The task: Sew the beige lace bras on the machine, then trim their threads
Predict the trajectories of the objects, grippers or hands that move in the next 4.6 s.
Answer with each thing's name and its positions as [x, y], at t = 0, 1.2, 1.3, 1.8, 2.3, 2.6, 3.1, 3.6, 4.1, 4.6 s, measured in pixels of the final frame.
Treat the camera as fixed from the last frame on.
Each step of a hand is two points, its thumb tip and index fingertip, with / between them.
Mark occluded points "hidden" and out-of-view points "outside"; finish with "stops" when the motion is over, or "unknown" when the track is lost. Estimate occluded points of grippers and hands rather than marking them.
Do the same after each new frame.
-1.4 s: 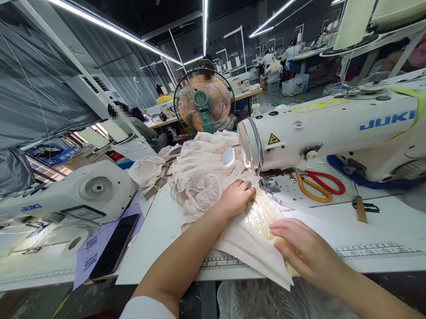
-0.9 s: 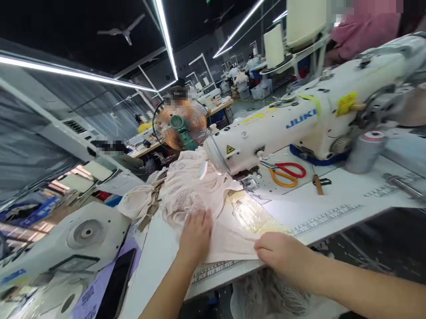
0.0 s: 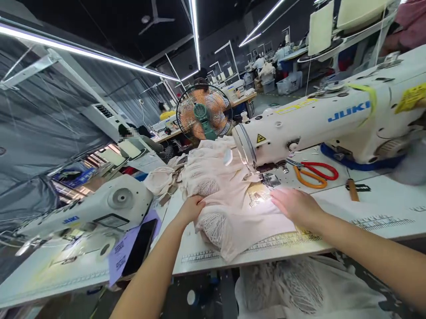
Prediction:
beige lace bra: [230, 222] [226, 209] [226, 208] [225, 205] [224, 203] [225, 207] [220, 203] [220, 199] [219, 197] [220, 189]
left hand: [205, 203]/[205, 210] [260, 199]/[261, 192] [261, 196]/[262, 191] [261, 194]/[261, 190] [259, 191]/[259, 188] [270, 203]/[268, 202] [262, 202]/[269, 199] [259, 194]/[265, 192] [255, 189]/[260, 188] [232, 215]/[227, 204]
right hand: [277, 198]/[274, 203] [270, 217]/[262, 205] [275, 218]/[267, 207] [275, 215]/[268, 205] [276, 212]/[269, 203] [278, 208]/[268, 203] [286, 197]/[279, 200] [291, 192]/[284, 194] [290, 195]/[284, 199] [327, 270]/[318, 264]

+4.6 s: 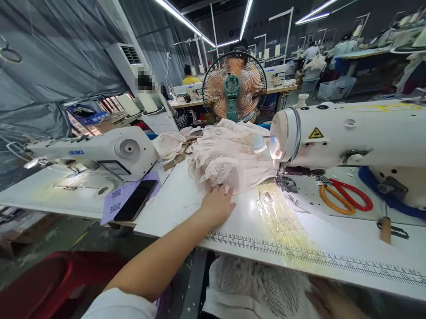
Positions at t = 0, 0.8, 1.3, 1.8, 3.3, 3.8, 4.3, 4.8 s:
beige lace bra: [228, 174] [236, 182] [236, 182] [236, 182] hidden hidden hidden hidden
beige lace bra: [266, 291] [269, 296] [269, 306] [263, 273] [225, 193] [225, 188] [223, 186] [227, 189]
left hand: [233, 203]/[231, 190] outside/[260, 298] outside/[250, 280] [222, 263]/[222, 233] [276, 203]/[278, 208] [276, 197]/[279, 195] [273, 199]/[276, 190] [272, 207]/[278, 203]
right hand: [309, 285]/[300, 276] [310, 298]/[305, 286] [324, 308]/[325, 315] [338, 271]/[328, 257] [262, 214]/[258, 213] [290, 230]/[281, 218] [286, 231]/[279, 218] [277, 224]/[268, 210]

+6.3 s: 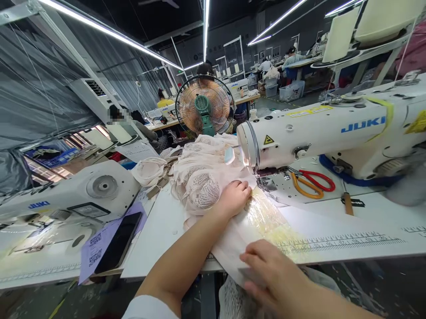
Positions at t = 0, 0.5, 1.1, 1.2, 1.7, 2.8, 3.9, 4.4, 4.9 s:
beige lace bra: [213, 202] [219, 213] [226, 230] [218, 226] [209, 201] [214, 203] [217, 204] [217, 205] [215, 199]
left hand: [250, 195]/[250, 193] [202, 216]/[210, 202] [206, 201]/[210, 201] [200, 195]/[200, 200] [242, 188]/[244, 187] [262, 204]/[259, 200] [264, 199]/[261, 199] [263, 198]/[260, 198] [262, 195]/[257, 199]
right hand: [248, 280]/[241, 256] [253, 264]/[253, 277] [296, 203]/[296, 212] [291, 210]/[286, 216] [251, 222]/[246, 222] [268, 224]/[259, 217] [275, 214]/[268, 214] stops

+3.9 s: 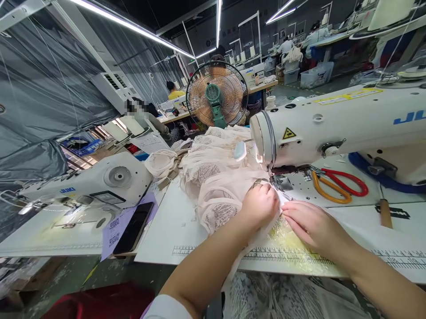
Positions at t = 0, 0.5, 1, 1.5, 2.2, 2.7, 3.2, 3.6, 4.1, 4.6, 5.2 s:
beige lace bra: [225, 201] [225, 202] [222, 195] [220, 196] [222, 193] [225, 185] [227, 201] [216, 192] [219, 200] [219, 200] hidden
beige lace bra: [280, 297] [280, 297] [280, 297] [280, 297] [280, 297] [280, 297] [280, 297] outside outside [281, 255] [225, 197]
left hand: [276, 199]/[273, 199] [275, 198]/[272, 198] [274, 195]/[268, 197] [273, 201]/[274, 205] [260, 204]/[258, 209] [229, 217]/[229, 202] [264, 290]/[264, 264] [236, 222]/[232, 204] outside [248, 226]/[248, 231] [200, 186]/[201, 184]
right hand: [289, 217]/[281, 216] [290, 217]/[281, 219] [289, 216]/[281, 219] [289, 216]/[283, 220] [303, 239]/[291, 234] [328, 291]/[317, 274] [337, 300]/[325, 283] [330, 315]/[328, 311] unknown

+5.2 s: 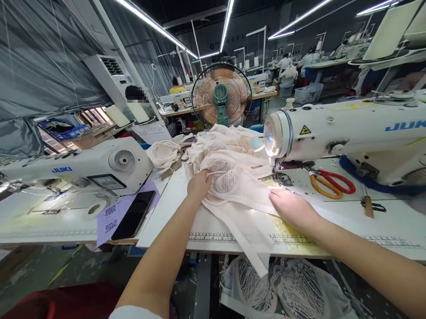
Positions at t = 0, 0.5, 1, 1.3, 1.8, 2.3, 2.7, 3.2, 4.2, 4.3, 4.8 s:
beige lace bra: [232, 188] [229, 192] [228, 191] [228, 189] [228, 189] [230, 189] [229, 186] [229, 186] [228, 185] [229, 183] [239, 195]
left hand: [208, 176]/[208, 174] [280, 196]/[277, 198] [282, 195]/[271, 186] [283, 192]/[273, 186] [279, 192]/[271, 182] [270, 204]/[274, 204] [279, 201]/[277, 198] [278, 200]/[277, 196] [270, 186]/[268, 178] [268, 187]/[265, 179] [220, 193]/[228, 180]
right hand: [278, 201]/[273, 205] [265, 199]/[263, 195] [293, 215]/[284, 210] [295, 217]/[286, 211] [292, 217]/[282, 208] [291, 216]/[281, 209] [294, 215]/[283, 210] [294, 215]/[283, 211] [284, 229]/[271, 224] [257, 263]/[251, 237] [286, 244]/[274, 250]

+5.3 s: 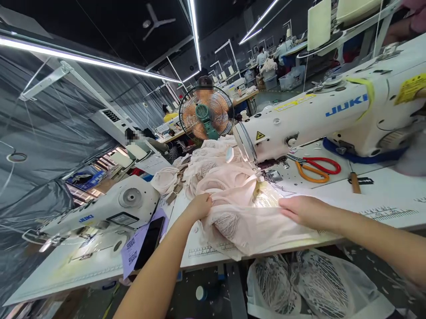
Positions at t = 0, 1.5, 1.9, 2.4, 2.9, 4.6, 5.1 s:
beige lace bra: [236, 220] [228, 201] stops
beige lace bra: [303, 284] [303, 284] [303, 284] [303, 284] [303, 284] [296, 276] [278, 271]
left hand: [209, 197]/[212, 206] [267, 195]/[267, 189] [268, 192]/[265, 187] [268, 191]/[264, 186] [272, 202]/[270, 198] outside/[292, 299] [255, 260]/[276, 251]
right hand: [283, 209]/[289, 216] [275, 213]/[266, 205] [277, 209]/[269, 202] [277, 206]/[269, 200] [279, 203]/[270, 199] unknown

